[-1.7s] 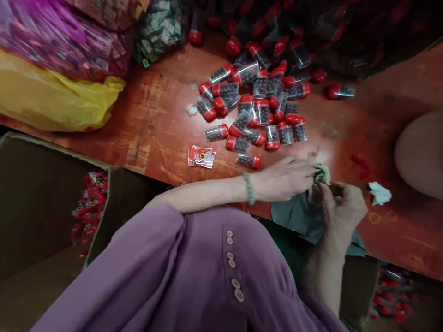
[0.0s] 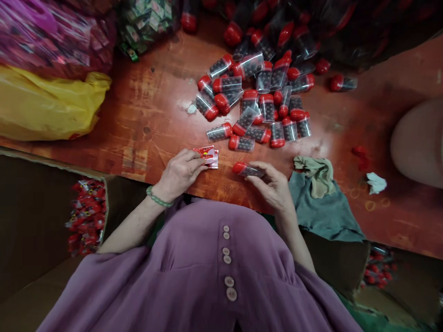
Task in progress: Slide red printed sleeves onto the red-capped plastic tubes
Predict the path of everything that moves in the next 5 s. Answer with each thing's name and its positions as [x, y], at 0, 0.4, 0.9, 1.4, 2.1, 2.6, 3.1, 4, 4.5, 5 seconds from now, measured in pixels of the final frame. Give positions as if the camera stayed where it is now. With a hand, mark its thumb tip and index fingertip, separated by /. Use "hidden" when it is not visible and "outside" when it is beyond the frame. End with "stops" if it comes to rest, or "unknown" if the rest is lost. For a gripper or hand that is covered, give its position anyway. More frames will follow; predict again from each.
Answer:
red-capped clear plastic tube: [248, 170] [238, 163] [226, 167] [220, 176] [216, 159] [208, 153] [196, 150] [192, 146] [199, 147] [33, 206]
red printed sleeve: [206, 157] [205, 158] [202, 157] [200, 174] [193, 154] [185, 141] [176, 132] [179, 133] [195, 145] [35, 206]
left hand: [207, 166]/[208, 163] [204, 160]/[203, 161] [207, 169]/[202, 168] [209, 176]/[209, 174] [193, 158]/[193, 139] [198, 147]/[198, 148] [188, 136]/[197, 140] [182, 132]/[194, 138] [204, 150]/[212, 151] [63, 212]/[60, 209]
right hand: [248, 176]/[249, 164] [238, 170]/[238, 157] [228, 173]/[223, 160] [226, 181]/[215, 172] [215, 163]/[213, 154] [205, 160]/[206, 155] [202, 158]/[197, 155] [197, 151]/[201, 150] [199, 160]/[217, 157] [211, 165]/[211, 154]

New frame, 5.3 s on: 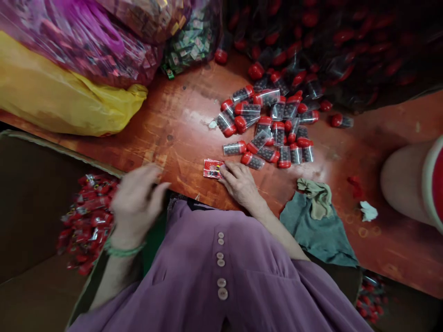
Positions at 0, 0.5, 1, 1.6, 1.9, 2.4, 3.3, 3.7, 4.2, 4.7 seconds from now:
red-capped clear plastic tube: [235, 148] [235, 148] [236, 153] [238, 159] [241, 163] [226, 166] [228, 176] [223, 179] [221, 183] [223, 173]
red printed sleeve: [214, 169] [209, 165] [208, 165] [210, 166] [209, 169] [204, 163] [203, 167] [205, 174] [203, 183] [206, 164]
left hand: [166, 188]/[159, 167] [202, 177]/[214, 171] [203, 174]/[209, 169] [211, 174]/[210, 172] [206, 170]/[206, 172] [211, 174]/[209, 171] [211, 178]/[209, 175] [213, 182]/[214, 179] [216, 186]/[216, 184] [214, 173]/[216, 175]
right hand: [218, 179]/[217, 169] [214, 177]/[213, 171] [226, 151]/[217, 146] [236, 163]/[235, 158] [241, 166]/[239, 162] [227, 170]/[225, 165] [229, 181]/[225, 173] [224, 185]/[219, 178] [221, 189]/[215, 180] [224, 176]/[218, 165]

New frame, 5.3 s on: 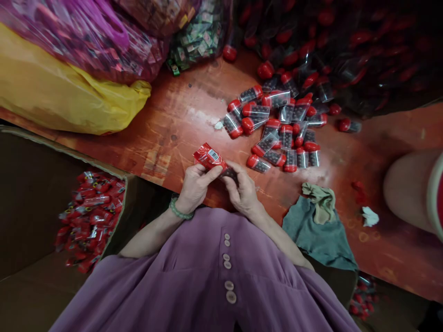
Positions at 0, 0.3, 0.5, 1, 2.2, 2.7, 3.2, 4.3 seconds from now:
red printed sleeve: [210, 158] [210, 156] [206, 155] [213, 155] [226, 176] hidden hidden hidden
red printed sleeve: hidden hidden hidden hidden [205, 166] [205, 166] [205, 166] [221, 168]
left hand: [223, 166]/[222, 165] [223, 165]/[221, 163] [219, 163]/[218, 162] [225, 164]/[225, 166] [235, 187]/[233, 182] unknown
right hand: [225, 179]/[222, 162] [224, 180]/[223, 160] [220, 182]/[219, 161] [226, 180]/[225, 158] [229, 192]/[230, 164] [230, 200]/[220, 185] [327, 207]/[332, 198] [274, 178]/[271, 173]

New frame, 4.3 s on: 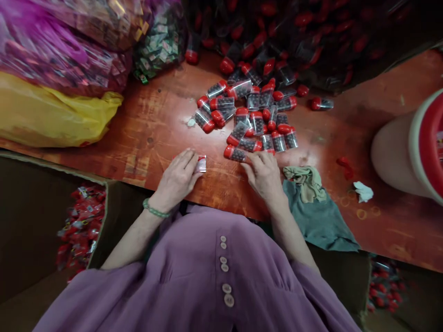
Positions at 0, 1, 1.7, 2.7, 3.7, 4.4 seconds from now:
red-capped clear plastic tube: [237, 154] [220, 160] [218, 154] [214, 158] [212, 165] [211, 183]
red printed sleeve: [198, 163] [190, 164] [191, 165] [194, 164] [189, 164] [193, 177]
left hand: [202, 171]/[204, 156] [192, 172]/[197, 171] [182, 163]/[185, 164] [189, 172]/[195, 169] [179, 168]/[181, 169] [184, 179]/[189, 177]
right hand: [247, 164]/[245, 160] [215, 164]/[218, 160] [213, 156]/[211, 151] [207, 161]/[209, 158] [206, 167]/[205, 159] [205, 179]/[196, 168]

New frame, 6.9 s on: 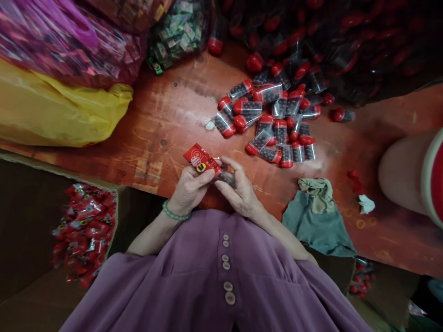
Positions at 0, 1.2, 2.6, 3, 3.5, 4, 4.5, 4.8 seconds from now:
red printed sleeve: [201, 160] [205, 158] [211, 155] [209, 156] [206, 154] [203, 161] [208, 157] [206, 156]
left hand: [217, 171]/[218, 166] [216, 167]/[216, 163] [225, 166]/[226, 167] [222, 166]/[220, 162] [220, 163]/[220, 163] [223, 168]/[226, 161] [220, 163]/[226, 161] [218, 164]/[220, 159]
right hand: [216, 183]/[219, 156] [212, 186]/[216, 161] [225, 179]/[224, 159] [223, 179]/[221, 157] [226, 178]/[224, 160] [219, 183]/[218, 170] [222, 178]/[221, 171] [221, 178]/[220, 170]

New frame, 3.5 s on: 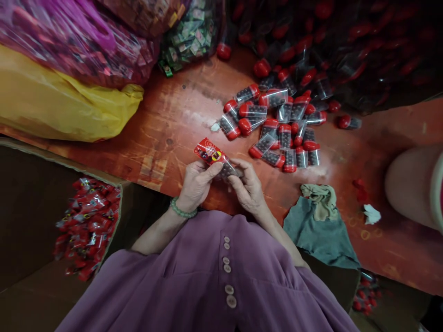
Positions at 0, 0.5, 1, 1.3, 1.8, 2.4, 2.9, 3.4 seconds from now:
red-capped clear plastic tube: [224, 167] [220, 172] [220, 168] [220, 168] [223, 170] [228, 176] [221, 174] [226, 171]
red printed sleeve: [210, 154] [207, 161] [212, 157] [210, 156] [215, 158] [222, 166] [214, 164] [218, 163]
left hand: [224, 163]/[223, 163] [226, 167]/[229, 161] [224, 163]/[229, 161] [221, 163]/[224, 159] [226, 165]/[229, 163] [233, 176]/[238, 169] [220, 168]/[225, 168] [230, 168]/[231, 166]
right hand: [229, 178]/[228, 160] [222, 183]/[222, 170] [225, 178]/[224, 171] [224, 178]/[223, 171] [228, 178]/[225, 174] [230, 190]/[234, 178] [227, 183]/[230, 179] [227, 181]/[232, 178]

